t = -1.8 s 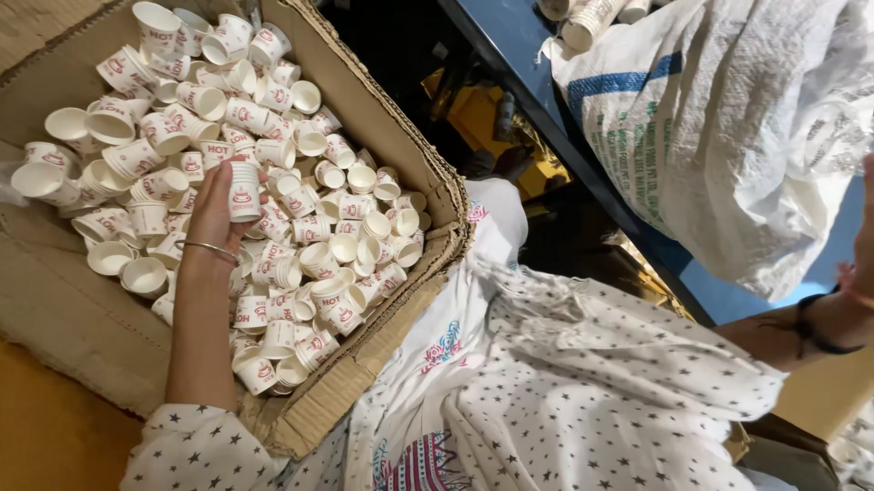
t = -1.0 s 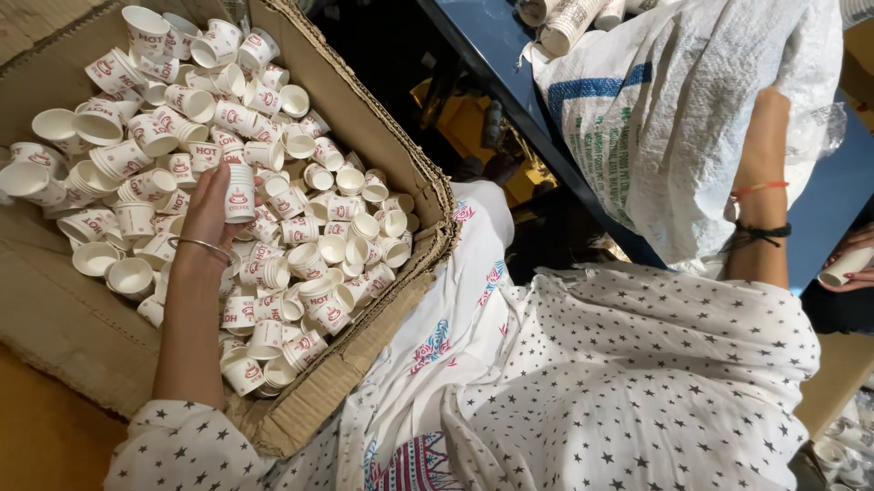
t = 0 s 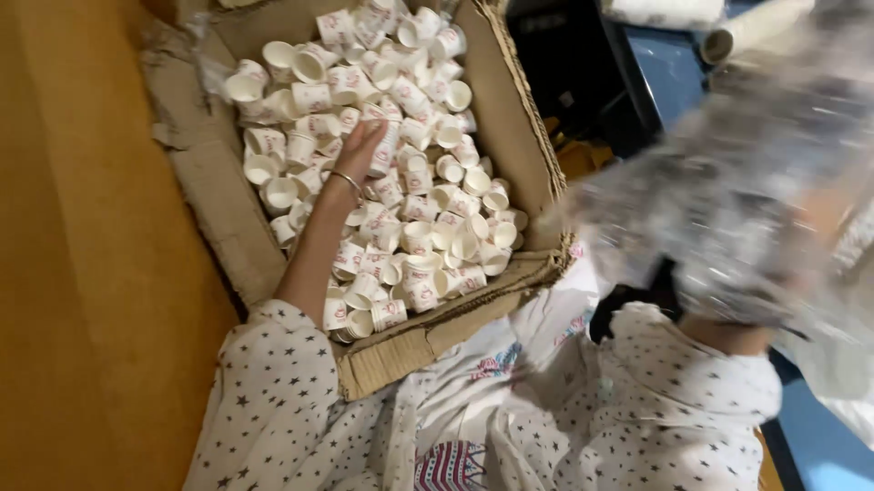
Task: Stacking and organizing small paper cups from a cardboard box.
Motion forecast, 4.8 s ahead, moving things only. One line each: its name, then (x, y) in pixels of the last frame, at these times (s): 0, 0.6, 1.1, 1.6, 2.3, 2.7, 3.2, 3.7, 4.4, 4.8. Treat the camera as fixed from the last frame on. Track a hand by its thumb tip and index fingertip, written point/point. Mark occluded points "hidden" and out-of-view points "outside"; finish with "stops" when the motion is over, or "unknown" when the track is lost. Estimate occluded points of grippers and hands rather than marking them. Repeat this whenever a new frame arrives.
tall stack of paper cups: (384, 147) (383, 177) (382, 200) (357, 151) (361, 155) (348, 151) (346, 152) (350, 153) (366, 159) (364, 157)
bunch of clear plastic sleeves: (717, 191) (261, 115) (275, 105) stops
left hand: (383, 125)/(371, 121) (408, 174)/(404, 157) (398, 189)/(389, 193) (377, 152)/(360, 143) (379, 158)/(361, 141) (368, 149)/(352, 138) (363, 137)/(346, 140) (372, 148)/(351, 140) (392, 177)/(371, 142) (391, 171)/(371, 143)
right hand: (731, 136)/(822, 61) (327, 155)/(305, 67) (393, 102)/(397, 83) (402, 178)/(401, 167) (625, 21)/(619, 12) (375, 143)/(375, 145) (350, 260)/(330, 220) (371, 271)/(350, 248) (396, 139)/(399, 128) (407, 128)/(409, 127)

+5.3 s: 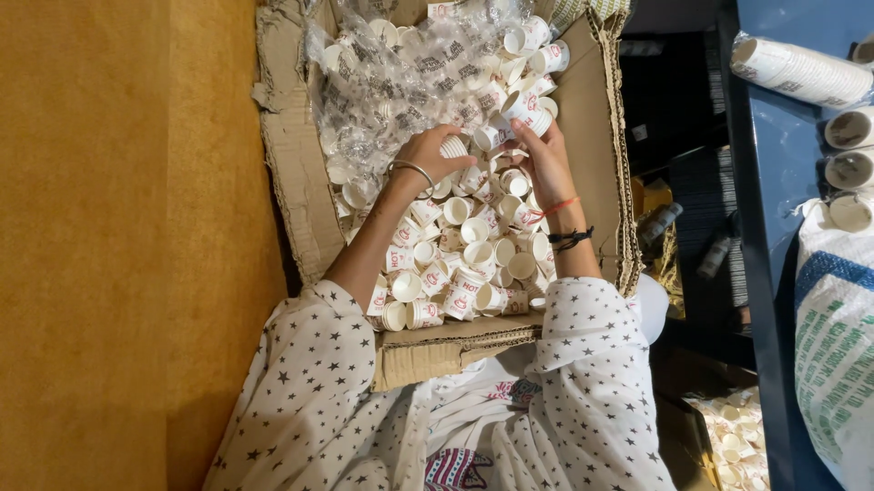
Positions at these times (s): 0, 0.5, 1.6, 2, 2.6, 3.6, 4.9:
tall stack of paper cups: (452, 147) (462, 151) (462, 157) (470, 158) (457, 136) (456, 132) (453, 124)
short stack of paper cups: (527, 113) (501, 132) (489, 148) hidden hidden hidden hidden
left hand: (474, 163)/(456, 132) (481, 171)/(470, 138) (474, 178)/(467, 132) (489, 178)/(487, 143) (478, 146)/(462, 116) (478, 141)/(465, 115) (472, 131)/(457, 105)
right hand: (517, 123)/(515, 110) (497, 138)/(495, 134) (495, 138)/(484, 118) (492, 145)/(481, 125) (443, 241)/(442, 212) (431, 209)/(446, 210) (476, 163)/(468, 173)

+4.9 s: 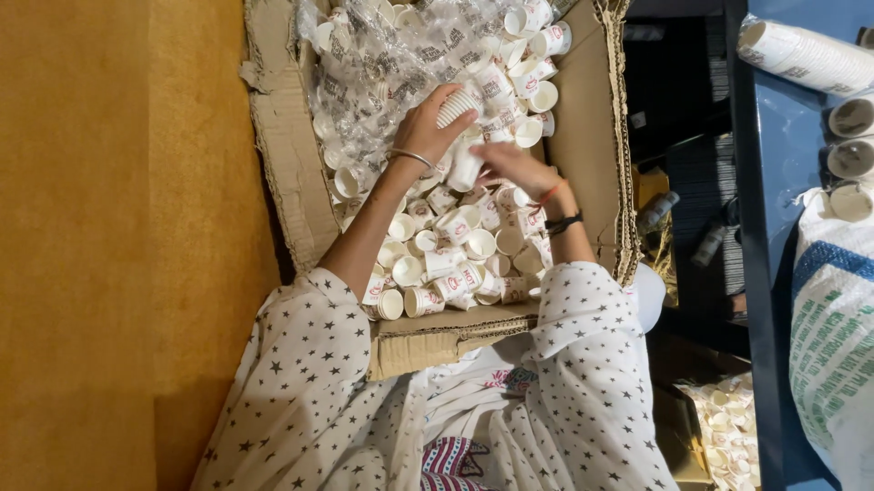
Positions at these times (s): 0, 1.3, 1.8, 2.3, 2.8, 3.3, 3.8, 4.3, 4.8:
tall stack of paper cups: (455, 108) (477, 135) (480, 135) (473, 135) (473, 134) (474, 154) stops
short stack of paper cups: hidden hidden hidden hidden (524, 143) (496, 144) hidden hidden hidden
short stack of paper cups: hidden hidden hidden hidden hidden hidden hidden (508, 144) (531, 127)
left hand: (474, 115)/(459, 88) (488, 145)/(474, 121) (488, 147)/(476, 128) (487, 146)/(473, 122) (485, 147)/(474, 122) (498, 156)/(495, 128) (491, 145)/(486, 123) (486, 141)/(483, 120) (491, 146)/(489, 124)
right hand: (477, 148)/(469, 158) (523, 170)/(534, 169) (484, 191)/(498, 171) (483, 212)/(486, 199) (531, 123)/(517, 123) (527, 111)/(482, 101) (500, 195)/(486, 170) (498, 186)/(487, 158) (530, 115)/(536, 107)

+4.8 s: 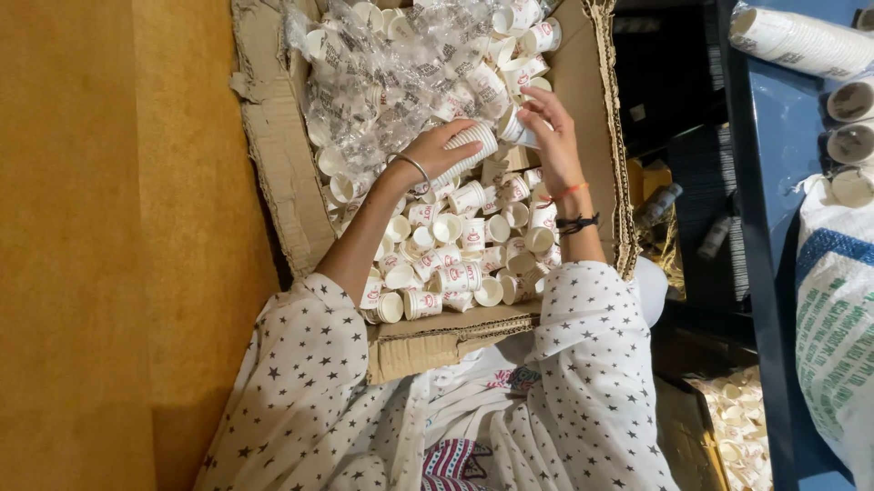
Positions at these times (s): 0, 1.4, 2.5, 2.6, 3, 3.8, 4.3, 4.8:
tall stack of paper cups: (462, 151) (467, 126) (535, 95) (533, 94) (544, 87) (529, 117) (504, 101) (453, 109)
left hand: (481, 147)/(478, 125) (474, 132)/(458, 104) (407, 118)/(424, 101) (406, 119)/(429, 93) (451, 103)/(444, 71) (449, 117)/(457, 87) (454, 132)/(474, 65) (475, 151)/(510, 98)
right hand: (517, 115)/(523, 106) (440, 175)/(506, 88) (520, 125)/(600, 56) (517, 124)/(596, 56) (510, 119)/(615, 59) (486, 138)/(587, 128) (492, 131)/(553, 109) (477, 152)/(470, 133)

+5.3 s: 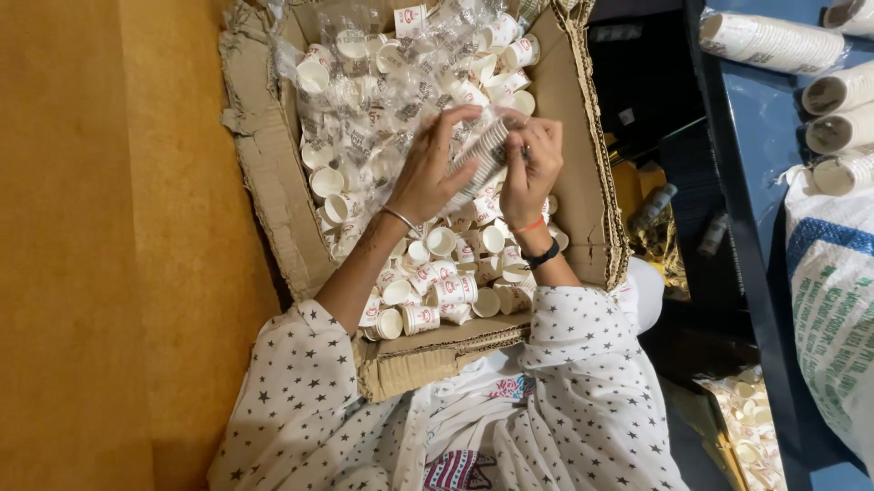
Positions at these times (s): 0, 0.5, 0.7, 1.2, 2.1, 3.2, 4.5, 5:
tall stack of paper cups: (478, 157) (472, 189) (464, 184) (468, 184) (498, 124) outside stops
single clear plastic sleeve: (475, 160) (472, 191) (464, 187) (467, 186) (498, 124) outside stops
left hand: (473, 151)/(465, 107) (490, 191)/(484, 146) (479, 172)/(461, 156) (477, 172)/(469, 136) (429, 119)/(441, 134) (424, 119)/(432, 130) (468, 202)/(465, 175) (476, 184)/(472, 145)
right hand: (506, 133)/(502, 121) (500, 123)/(511, 99) (516, 127)/(510, 117) (485, 140)/(479, 110) (503, 125)/(527, 97) (610, 101)/(599, 83) (453, 243)/(437, 218) (474, 172)/(457, 159)

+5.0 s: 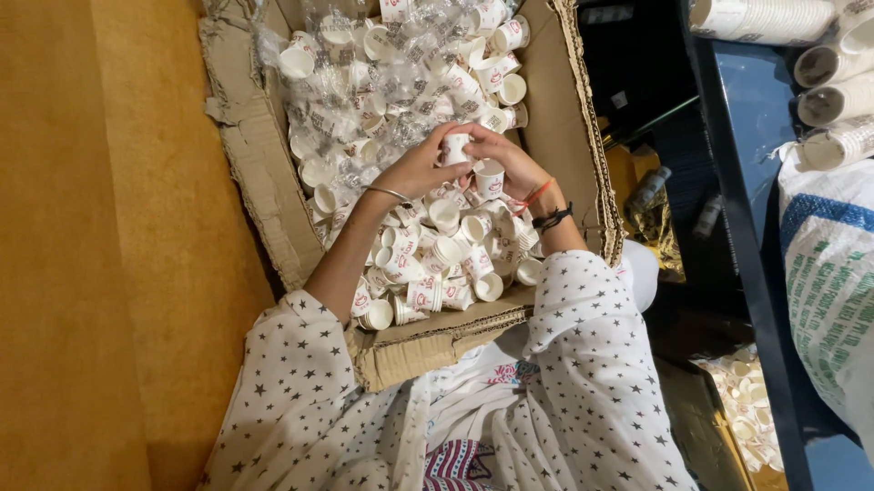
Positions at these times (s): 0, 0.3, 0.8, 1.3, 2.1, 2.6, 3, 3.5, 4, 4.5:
white paper cup with red print: (489, 177) (493, 174) (491, 153) (461, 143) hidden hidden hidden hidden hidden hidden
white paper cup with red print: hidden hidden hidden hidden hidden (500, 161) (494, 148) (472, 135) hidden hidden
left hand: (466, 168)/(461, 129) (464, 164)/(460, 133) (458, 158)/(440, 146) (463, 144)/(448, 128) (460, 141)/(460, 128) (463, 148)/(460, 129) (463, 153)/(458, 126) (463, 157)/(450, 125) (480, 176)/(471, 143) (464, 145)/(437, 110)
right hand: (462, 156)/(445, 143) (475, 124)/(463, 126) (503, 112)/(475, 119) (488, 115)/(447, 118) (518, 223)/(515, 166) (492, 171)/(494, 158) (511, 153)/(512, 140) (486, 141)/(472, 149) (476, 163)/(465, 162) (496, 250)/(483, 235)

